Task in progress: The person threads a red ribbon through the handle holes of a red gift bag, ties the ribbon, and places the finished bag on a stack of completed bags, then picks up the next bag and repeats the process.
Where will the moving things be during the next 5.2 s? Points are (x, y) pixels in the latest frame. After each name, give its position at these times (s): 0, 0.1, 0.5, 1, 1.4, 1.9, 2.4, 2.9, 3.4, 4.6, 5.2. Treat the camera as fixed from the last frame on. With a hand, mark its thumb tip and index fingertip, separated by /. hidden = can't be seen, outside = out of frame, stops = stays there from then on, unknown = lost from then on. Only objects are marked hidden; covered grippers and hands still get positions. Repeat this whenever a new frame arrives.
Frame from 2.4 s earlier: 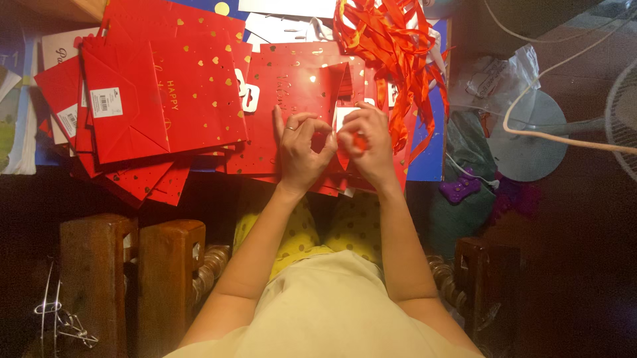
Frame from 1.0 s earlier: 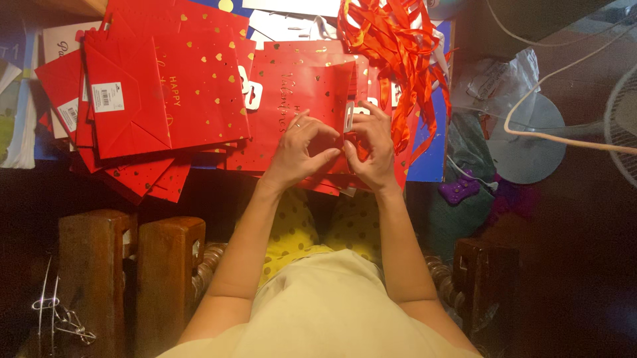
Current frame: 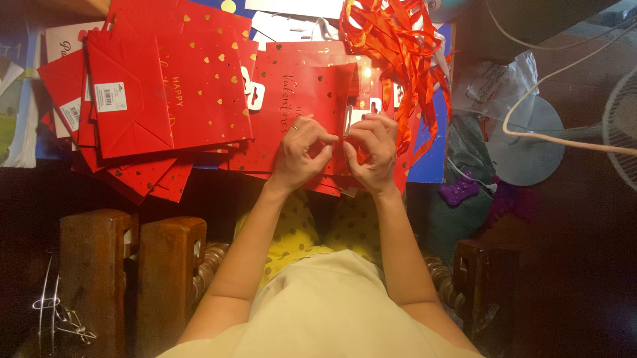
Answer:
red gift bag with gold hearts: (289, 119) (287, 119) (289, 120) (294, 121) (293, 122) (296, 121) (313, 128) (317, 114) (306, 119) (298, 132) (300, 132)
red ribbon handle: (360, 152) (359, 152) (361, 154) (387, 143) (408, 23) hidden hidden hidden hidden hidden hidden
red ribbon handle: hidden hidden hidden hidden hidden hidden hidden (375, 118) (350, 127) (341, 139) (339, 137)
left hand: (330, 146)/(332, 139) (331, 147)/(333, 139) (332, 142)/(331, 142) (352, 145)/(340, 124) (353, 158)/(345, 127) (344, 173)/(340, 150) (344, 174)/(339, 171) (354, 158)/(353, 152) (366, 125)/(350, 121) (344, 138)/(342, 140) (339, 126)/(331, 127)
right hand: (345, 143)/(347, 134) (345, 144)/(348, 134) (344, 140)/(346, 134) (378, 118)/(378, 119) (391, 12)/outside (379, 116)/(376, 102) (382, 125)/(382, 115) (382, 126)/(384, 117) (378, 129)/(376, 113) (352, 136)/(349, 115) (360, 124)/(358, 109)

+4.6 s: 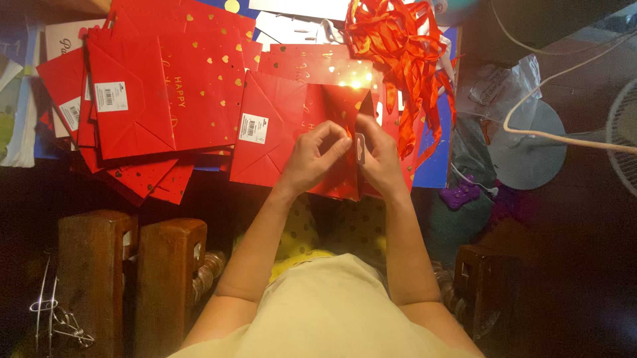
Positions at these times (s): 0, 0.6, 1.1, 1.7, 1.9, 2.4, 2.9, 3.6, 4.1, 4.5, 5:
red ribbon handle: (343, 142) (342, 140) (341, 147) (337, 144) (329, 138) (318, 128) (305, 127) (308, 131) (303, 131) (304, 130) (278, 123)
left hand: (347, 142)/(345, 143) (342, 129)/(334, 130) (343, 131)/(339, 130) (334, 121)/(331, 121) (339, 123)/(331, 112) (319, 112)/(318, 109) (324, 114)/(325, 114) (332, 120)/(334, 117) (332, 120)/(343, 121) (335, 120)/(347, 119) (306, 108)/(299, 94)
right hand: (355, 139)/(352, 118) (362, 127)/(362, 112) (359, 130)/(356, 128) (360, 129)/(354, 127) (361, 129)/(354, 127) (361, 132)/(357, 128) stops

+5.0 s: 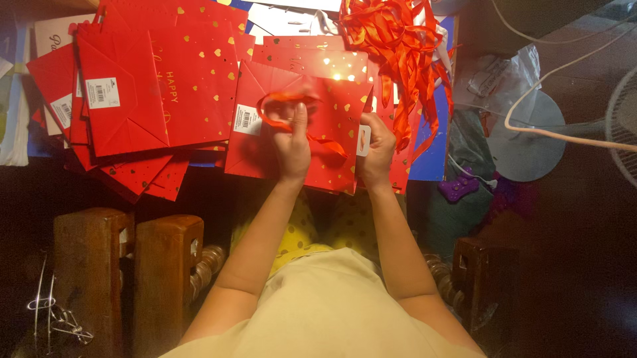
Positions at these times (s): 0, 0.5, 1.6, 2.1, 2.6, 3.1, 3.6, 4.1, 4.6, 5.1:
red ribbon handle: (274, 117) (298, 91) (298, 83) (294, 83) (301, 84) (320, 102) (375, 132) (399, 136) (397, 145) (369, 153)
left hand: (301, 101)/(294, 87) (351, 162)/(337, 150) (353, 150)/(331, 147) (350, 144)/(336, 144) (346, 141)/(334, 141) stops
right hand: (356, 127)/(354, 119) (358, 124)/(355, 115) (349, 152)/(349, 147) (365, 140)/(366, 137) (345, 149)/(348, 140) (349, 145)/(350, 134) (376, 136)/(383, 125) (372, 134)/(377, 129) (367, 136)/(368, 134) (351, 144)/(353, 140)

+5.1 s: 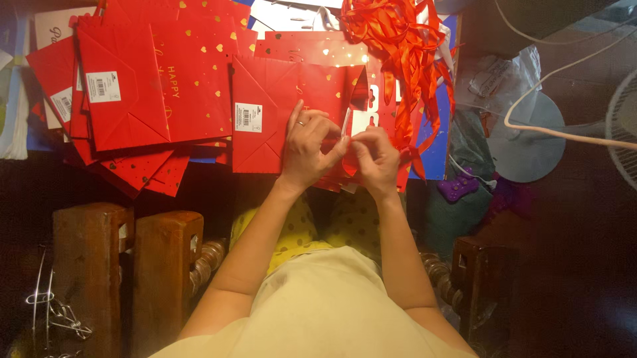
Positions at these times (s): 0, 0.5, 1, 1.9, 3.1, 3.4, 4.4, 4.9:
red gift bag with gold hearts: (297, 117) (297, 117) (298, 117) (300, 117) (217, 81) (182, 82) stops
red gift bag with gold hearts: (318, 50) (318, 50) (318, 50) (318, 50) (318, 50) (318, 50) (301, 99) (297, 124)
red ribbon handle: (370, 151) (368, 153) (368, 151) (397, 38) hidden hidden hidden hidden
red ribbon handle: hidden hidden hidden hidden hidden (366, 93) (353, 94) (340, 122)
left hand: (348, 138)/(336, 135) (349, 143)/(338, 138) (341, 142)/(338, 137) (354, 151)/(341, 144) (322, 160)/(310, 159) (294, 143)/(285, 143) (361, 83)/(344, 86) (335, 129)/(324, 128)
right hand: (352, 142)/(354, 138) (350, 149)/(352, 139) (355, 148)/(354, 139) outside (317, 45)/(318, 37) (313, 76)/(311, 67) (315, 183)/(315, 159) (354, 147)/(365, 121)

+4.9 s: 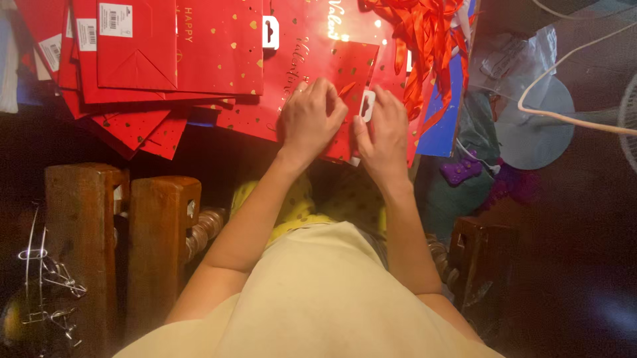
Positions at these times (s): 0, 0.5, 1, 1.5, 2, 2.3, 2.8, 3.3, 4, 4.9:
red gift bag with gold hearts: (301, 92) (301, 95) (307, 113) (304, 114) stops
red ribbon handle: (345, 91) (345, 85) (348, 118) (343, 125) (340, 117) (335, 119) (328, 117) stops
left hand: (339, 100)/(328, 98) (354, 89)/(343, 78) (348, 101)/(345, 104) (348, 109)/(345, 112) (336, 104)/(336, 107) (326, 100)/(333, 104) (337, 102)/(334, 101) (345, 109)/(339, 90) (344, 108)/(344, 95) (329, 90)/(328, 84)
right hand: (359, 119)/(371, 92) (360, 120)/(365, 97) (374, 134)/(368, 117) (352, 118)/(362, 114) (365, 108)/(363, 115) (362, 112)/(362, 112) (359, 110)/(359, 111) (357, 108)/(357, 108) (355, 110)/(355, 106) (358, 109)/(361, 106)

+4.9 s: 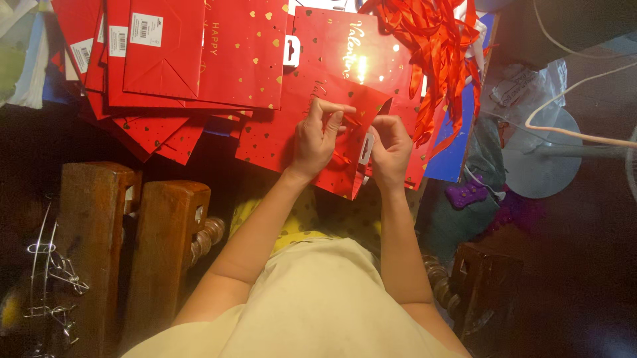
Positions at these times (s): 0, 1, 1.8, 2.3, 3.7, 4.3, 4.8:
red ribbon handle: (336, 134) (335, 136) (307, 107) (307, 109) (375, 158) (374, 158) (368, 165)
left hand: (343, 109)/(342, 103) (348, 118)/(347, 115) (352, 166)/(345, 159) (358, 171)/(339, 162) (355, 161)/(344, 158) stops
right hand: (369, 128)/(372, 126) (363, 130)/(367, 126) (379, 151)/(376, 139) (357, 171)/(357, 164) (381, 156)/(385, 151) (371, 157)/(374, 153) (362, 160)/(365, 155)

